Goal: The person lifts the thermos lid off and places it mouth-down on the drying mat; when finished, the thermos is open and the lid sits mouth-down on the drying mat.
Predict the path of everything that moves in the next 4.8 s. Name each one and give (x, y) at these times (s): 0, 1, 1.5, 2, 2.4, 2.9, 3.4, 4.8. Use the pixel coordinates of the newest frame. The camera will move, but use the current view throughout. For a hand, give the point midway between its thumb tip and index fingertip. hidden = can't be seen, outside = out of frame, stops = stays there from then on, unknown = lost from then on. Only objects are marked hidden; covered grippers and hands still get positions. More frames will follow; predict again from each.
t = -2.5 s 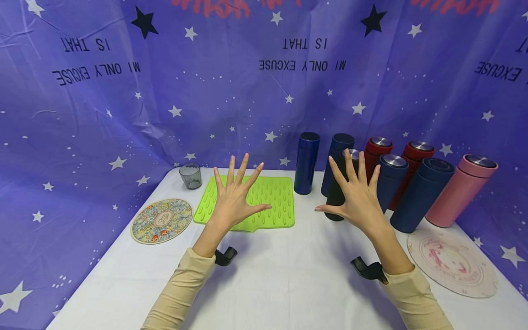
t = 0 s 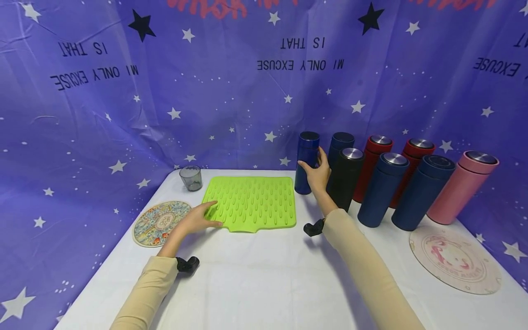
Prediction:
glossy blue thermos body: (306, 168) (302, 183) (310, 198) (305, 202) (305, 205) (307, 207) (307, 212) (305, 204)
glossy blue thermos lid: (309, 138) (304, 147) (297, 167) (276, 196) (273, 204) (269, 203) (268, 209) (268, 196)
left hand: (218, 212) (242, 181) (268, 183) (281, 199) (279, 205) (272, 207) (272, 211) (269, 195)
right hand: (309, 153) (306, 165) (307, 184) (297, 202) (294, 209) (303, 209) (301, 215) (298, 209)

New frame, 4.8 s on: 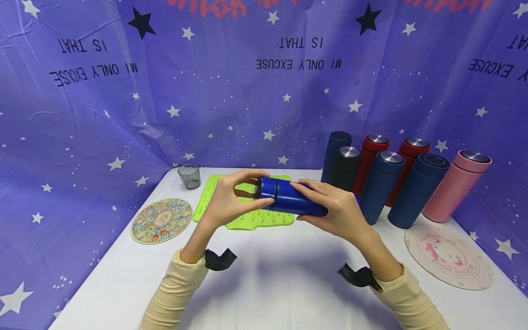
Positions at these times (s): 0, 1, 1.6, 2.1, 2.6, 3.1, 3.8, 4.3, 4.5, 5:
glossy blue thermos body: (303, 201) (306, 200) (306, 203) (304, 198) (309, 196) (306, 203) (305, 194) (308, 196) (307, 193) (308, 191)
glossy blue thermos lid: (266, 192) (268, 193) (269, 198) (267, 190) (265, 189) (268, 197) (258, 185) (243, 175) (235, 172) (220, 173)
left hand: (268, 191) (271, 194) (270, 201) (269, 193) (266, 187) (268, 201) (257, 185) (242, 176) (233, 173) (220, 171)
right hand: (296, 206) (298, 205) (299, 207) (296, 203) (294, 200) (298, 207) (304, 198) (302, 193) (301, 192) (303, 186)

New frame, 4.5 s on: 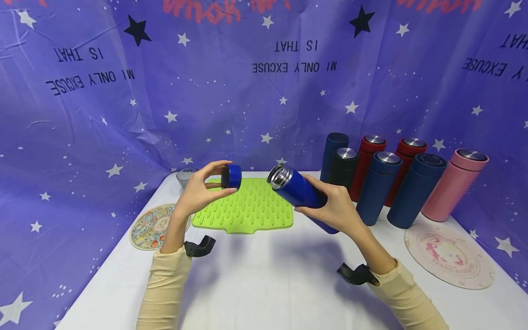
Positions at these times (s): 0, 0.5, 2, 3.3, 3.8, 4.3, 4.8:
glossy blue thermos body: (304, 195) (302, 183) (288, 170) (292, 165) stops
glossy blue thermos lid: (232, 176) (218, 177) (214, 185) stops
left hand: (230, 177) (218, 175) (213, 183) (220, 212) (220, 217) stops
right hand: (298, 194) (301, 188) (299, 177) (301, 160) stops

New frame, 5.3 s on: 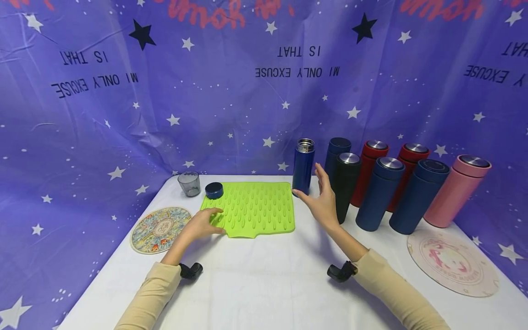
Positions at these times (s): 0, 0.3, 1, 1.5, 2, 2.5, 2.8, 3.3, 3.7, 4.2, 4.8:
black thermos body: (344, 187) (344, 187) (344, 187) (341, 192) (341, 191) (332, 192) (324, 200) (308, 214) (309, 215) stops
black thermos lid with silver top: (348, 162) (348, 162) (348, 162) (349, 161) (348, 160) (329, 155) (303, 173) (277, 207) (272, 209) (272, 205) (275, 210)
left hand: (222, 221) (222, 221) (222, 222) (222, 222) (222, 218) (241, 183) (262, 186) (283, 210) (278, 214) (277, 208) (278, 214)
right hand: (305, 177) (324, 190) (352, 187) (345, 184) (344, 182) (332, 180) (317, 193) (301, 214) (300, 218) stops

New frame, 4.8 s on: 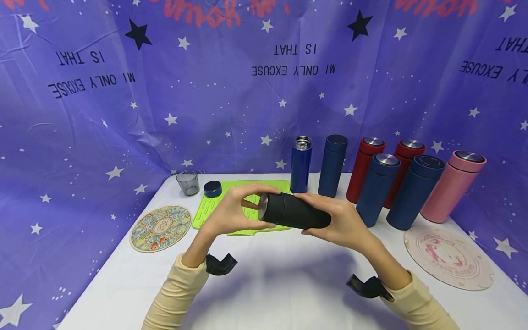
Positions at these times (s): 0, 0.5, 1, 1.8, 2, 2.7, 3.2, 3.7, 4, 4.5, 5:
black thermos body: (305, 213) (303, 206) (305, 207) (306, 209) (306, 209) (306, 208) (310, 206) (311, 207) (310, 205) (317, 202) (316, 197)
black thermos lid with silver top: (271, 207) (268, 197) (270, 200) (271, 208) (271, 208) (274, 203) (276, 200) (277, 203) (277, 201) (275, 198) (265, 188)
left hand: (274, 211) (271, 200) (273, 202) (274, 211) (274, 212) (276, 204) (274, 202) (277, 206) (276, 203) (272, 196) (263, 187)
right hand: (299, 217) (297, 211) (299, 211) (301, 212) (300, 212) (302, 212) (304, 209) (305, 211) (304, 209) (304, 203) (311, 200)

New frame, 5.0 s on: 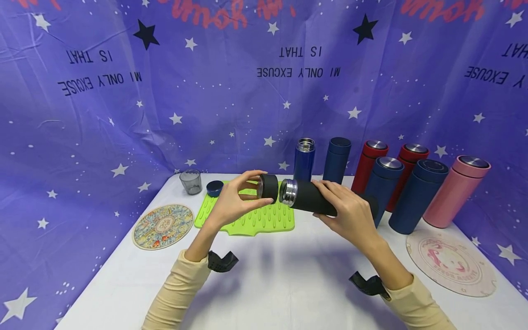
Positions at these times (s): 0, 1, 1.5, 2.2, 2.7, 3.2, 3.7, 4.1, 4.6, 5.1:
black thermos body: (319, 199) (315, 202) (309, 195) (312, 191) (311, 183) (308, 184) stops
black thermos lid with silver top: (268, 188) (242, 183) (239, 182) (236, 186) stops
left hand: (267, 188) (243, 183) (240, 181) (236, 185) (237, 185) (236, 185) (232, 196) (226, 214) (224, 219) (224, 222)
right hand: (314, 201) (309, 195) (307, 188) (312, 184) (312, 175) (309, 175) (307, 173) (308, 177) (328, 178) (339, 168)

